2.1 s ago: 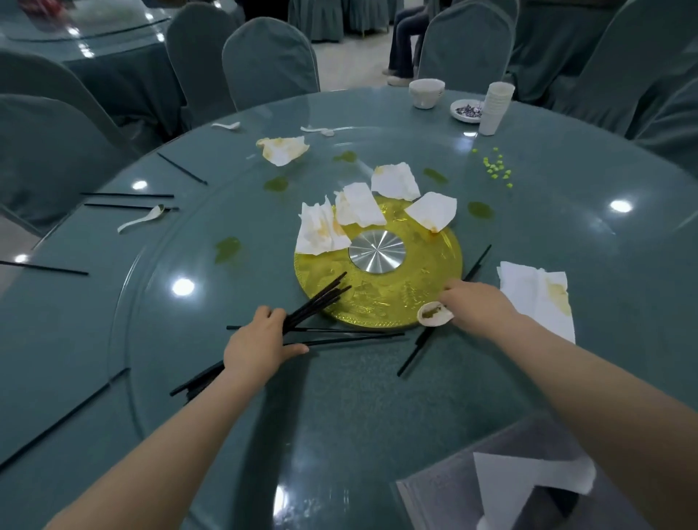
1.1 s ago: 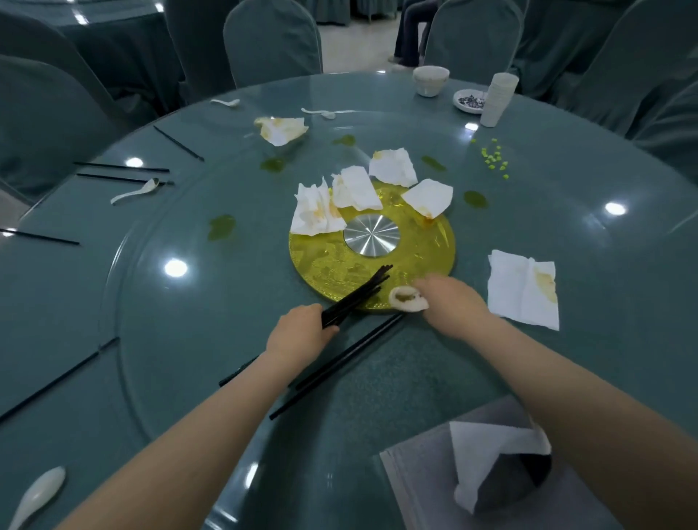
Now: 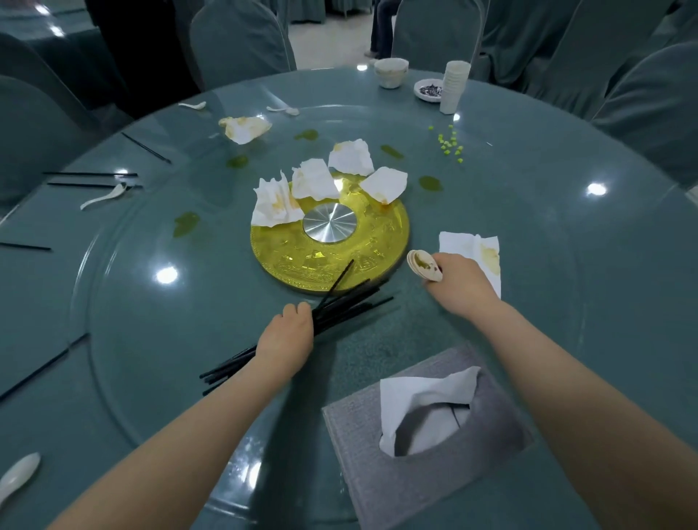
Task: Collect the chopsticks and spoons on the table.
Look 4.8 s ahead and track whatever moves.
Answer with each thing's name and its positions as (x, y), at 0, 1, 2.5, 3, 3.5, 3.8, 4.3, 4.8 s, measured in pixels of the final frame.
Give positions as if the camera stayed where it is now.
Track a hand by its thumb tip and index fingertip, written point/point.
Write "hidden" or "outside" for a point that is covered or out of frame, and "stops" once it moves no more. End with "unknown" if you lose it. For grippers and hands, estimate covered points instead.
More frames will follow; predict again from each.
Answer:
bundle of black chopsticks: (294, 333) outside outside hidden outside hidden hidden hidden
stack of white spoons: (424, 266) (250, 384) (48, 456) (10, 464) outside outside outside hidden
white ceramic spoon: (15, 479) (15, 479) (15, 479) (15, 479) (20, 529) hidden hidden hidden
left hand: (297, 327)/(301, 318) (5, 469)/outside outside unknown
right hand: (430, 278)/(434, 283) (245, 403)/(263, 405) (48, 481)/(75, 453) outside/(36, 452) outside outside outside unknown

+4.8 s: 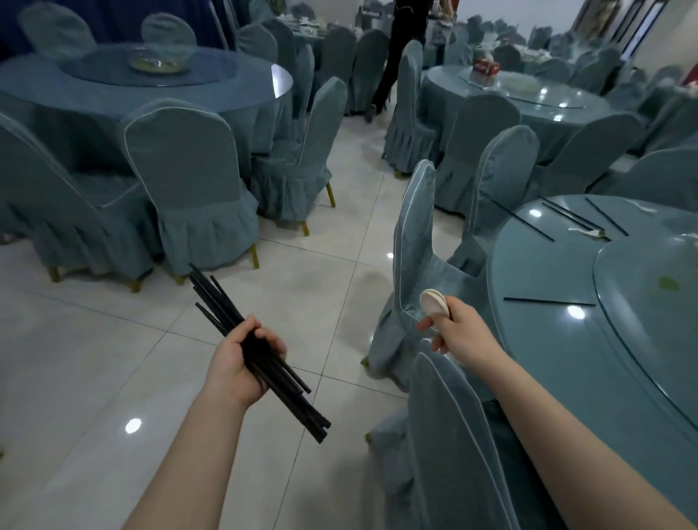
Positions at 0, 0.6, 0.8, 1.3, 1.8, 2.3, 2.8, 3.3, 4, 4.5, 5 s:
bundle of black chopsticks: (260, 353) (315, 205) (337, 185) (408, 146) (441, 142) (411, 136) (396, 130) (430, 117) (500, 123) (518, 138) (526, 146)
stack of white spoons: (434, 306) (467, 266) (479, 260) (516, 279) (530, 287) (479, 185) (419, 128) (458, 131) (509, 210) (527, 157) (526, 145)
black chopstick: (550, 302) (550, 302) (550, 302) (550, 302) (545, 281) (483, 170) (405, 124) hidden hidden hidden hidden
black chopstick: (521, 219) (521, 219) (521, 219) (521, 219) (521, 219) (521, 219) (521, 219) (521, 219) (526, 218) (556, 156) (539, 143)
left hand: (258, 313)/(257, 324) (327, 173)/(317, 188) (343, 159)/(341, 166) (420, 131)/(418, 132) (454, 126)/(448, 135) (423, 127)/(424, 125) (406, 123)/(408, 121) (440, 109)/(439, 109) (514, 120)/(512, 118) (530, 137)/(528, 134) (540, 143)/(536, 145)
right hand: (434, 313)/(423, 305) (452, 269)/(459, 273) (470, 265)/(473, 272) (502, 281)/(503, 285) (513, 288)/(519, 296) (469, 187)/(470, 193) (409, 130)/(412, 136) (446, 132)/(448, 133) (502, 208)/(497, 208) (521, 155)/(519, 159) (518, 147)/(517, 145)

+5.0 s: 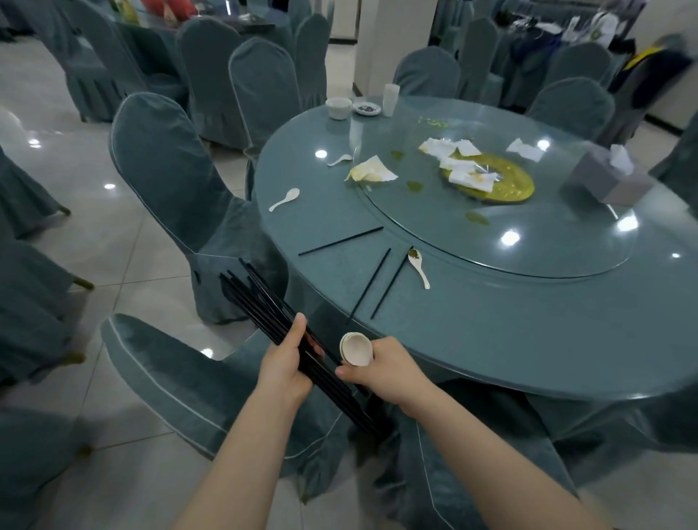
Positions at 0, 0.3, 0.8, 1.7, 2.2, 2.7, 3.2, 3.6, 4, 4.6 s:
bundle of black chopsticks: (300, 350) (305, 322) (324, 272) (366, 279) (373, 279) (351, 266) (340, 251) (334, 244) (330, 241) (328, 235)
stack of white spoons: (356, 350) (364, 321) (424, 258) (429, 268) (445, 270) (424, 251) (405, 235) (402, 245) (401, 244) (402, 239)
black chopstick: (292, 317) (299, 295) hidden hidden hidden hidden hidden hidden hidden hidden
black chopstick: (340, 242) (340, 242) (340, 242) (340, 242) (340, 242) (340, 242) (340, 242) (332, 224) hidden hidden
left hand: (306, 314)/(308, 324) (311, 292)/(314, 299) (327, 253)/(327, 260) (390, 280)/(367, 276) (384, 280)/(379, 280) (361, 264)/(356, 261) (350, 250)/(345, 242) (338, 246)/(336, 237) (330, 232)/(335, 233) (337, 236)/(332, 231)
right hand: (336, 371)/(365, 374) (345, 340)/(353, 344) (423, 265)/(426, 268) (434, 273)/(437, 263) (452, 278)/(451, 271) (427, 259)/(427, 255) (410, 241)/(409, 235) (408, 250)/(408, 247) (409, 249)/(408, 246) (403, 245)/(410, 245)

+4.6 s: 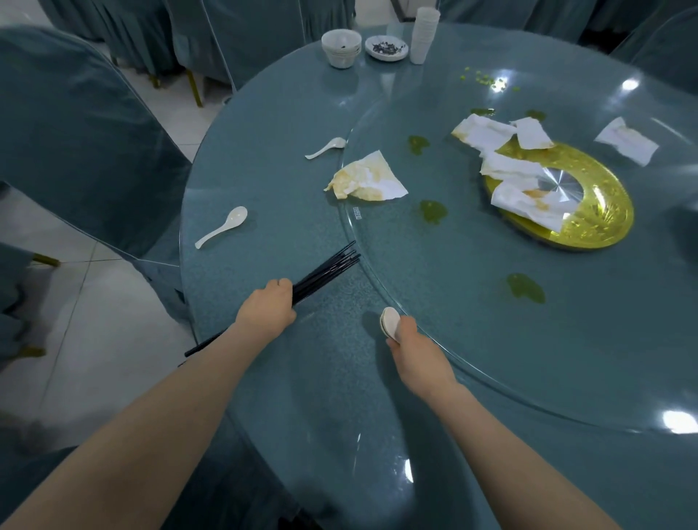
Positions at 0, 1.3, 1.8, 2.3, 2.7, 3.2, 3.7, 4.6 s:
bundle of black chopsticks: (273, 304) (161, 360) outside hidden outside outside outside (26, 81)
stack of white spoons: (390, 323) (339, 337) (21, 504) outside outside outside (71, 253) (234, 214)
left hand: (288, 305)/(282, 296) (181, 336)/(174, 345) outside unknown
right hand: (390, 337)/(403, 336) (317, 352)/(351, 368) outside outside outside outside (72, 276)/(55, 292) (222, 221)/(223, 232)

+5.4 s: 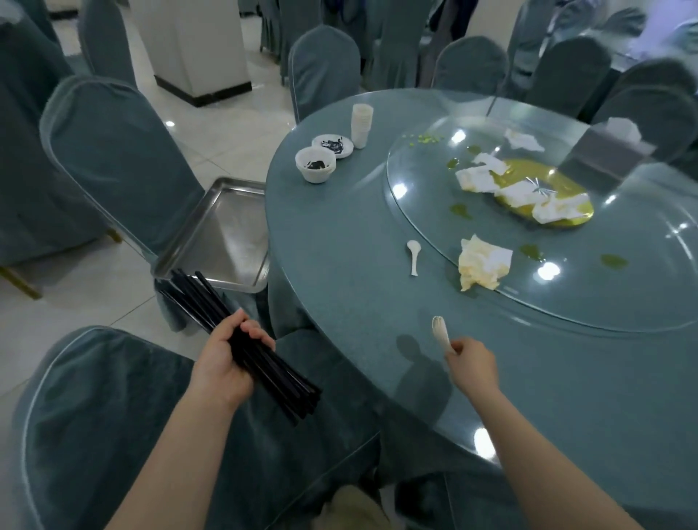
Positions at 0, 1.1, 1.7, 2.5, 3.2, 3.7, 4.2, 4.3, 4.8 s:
bundle of black chopsticks: (242, 346) (261, 275) (172, 307) (18, 371) outside (9, 277) outside outside (82, 125)
stack of white spoons: (441, 333) (404, 239) (337, 234) (257, 256) (189, 256) (194, 239) (134, 173) (136, 171) (205, 139)
white ceramic spoon: (414, 256) (405, 244) hidden hidden hidden hidden hidden hidden hidden
left hand: (246, 307)/(243, 317) (259, 251)/(261, 254) (170, 274)/(170, 278) (16, 326)/(21, 334) outside (14, 235)/(10, 255) outside (1, 143)/outside (96, 105)/(88, 112)
right hand: (452, 355)/(447, 359) (412, 254)/(415, 251) (336, 242)/(332, 258) (255, 267)/(257, 282) (183, 270)/(186, 283) (186, 249)/(189, 269) (128, 179)/(124, 196) (131, 177)/(125, 193) (201, 141)/(201, 145)

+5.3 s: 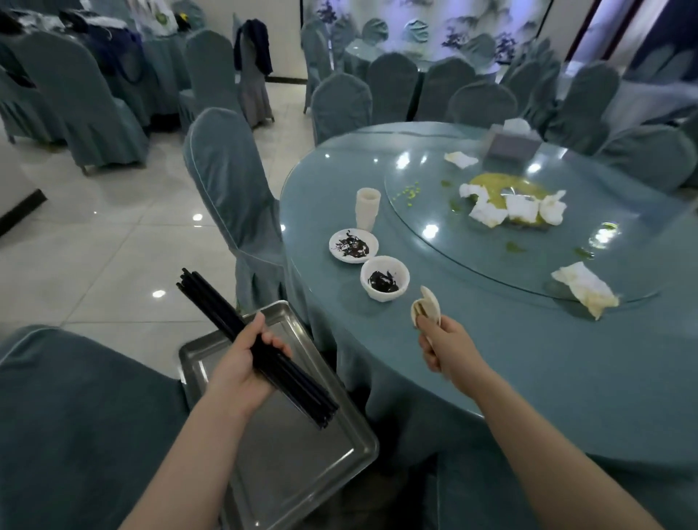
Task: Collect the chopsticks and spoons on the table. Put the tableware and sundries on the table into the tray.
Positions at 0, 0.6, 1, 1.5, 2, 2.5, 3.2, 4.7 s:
bundle of black chopsticks: (258, 348) (332, 291) (411, 281) (422, 304) (422, 302) (426, 304) (431, 295) (437, 278)
stack of white spoons: (426, 309) (470, 310) (488, 291) (490, 292) (486, 291) (470, 299) (473, 294) (484, 293)
left hand: (264, 313)/(260, 330) (341, 270)/(335, 282) (426, 280)/(419, 280) (431, 300)/(419, 295) (433, 300)/(422, 290) (435, 302)/(417, 274) (443, 284)/(432, 257) (404, 233)/(411, 221)
right hand: (418, 318)/(418, 329) (464, 322)/(459, 330) (487, 303)/(488, 307) (491, 299)/(487, 294) (487, 297)/(489, 300) (479, 299)/(476, 301) (478, 288)/(483, 287) (481, 264)/(477, 257)

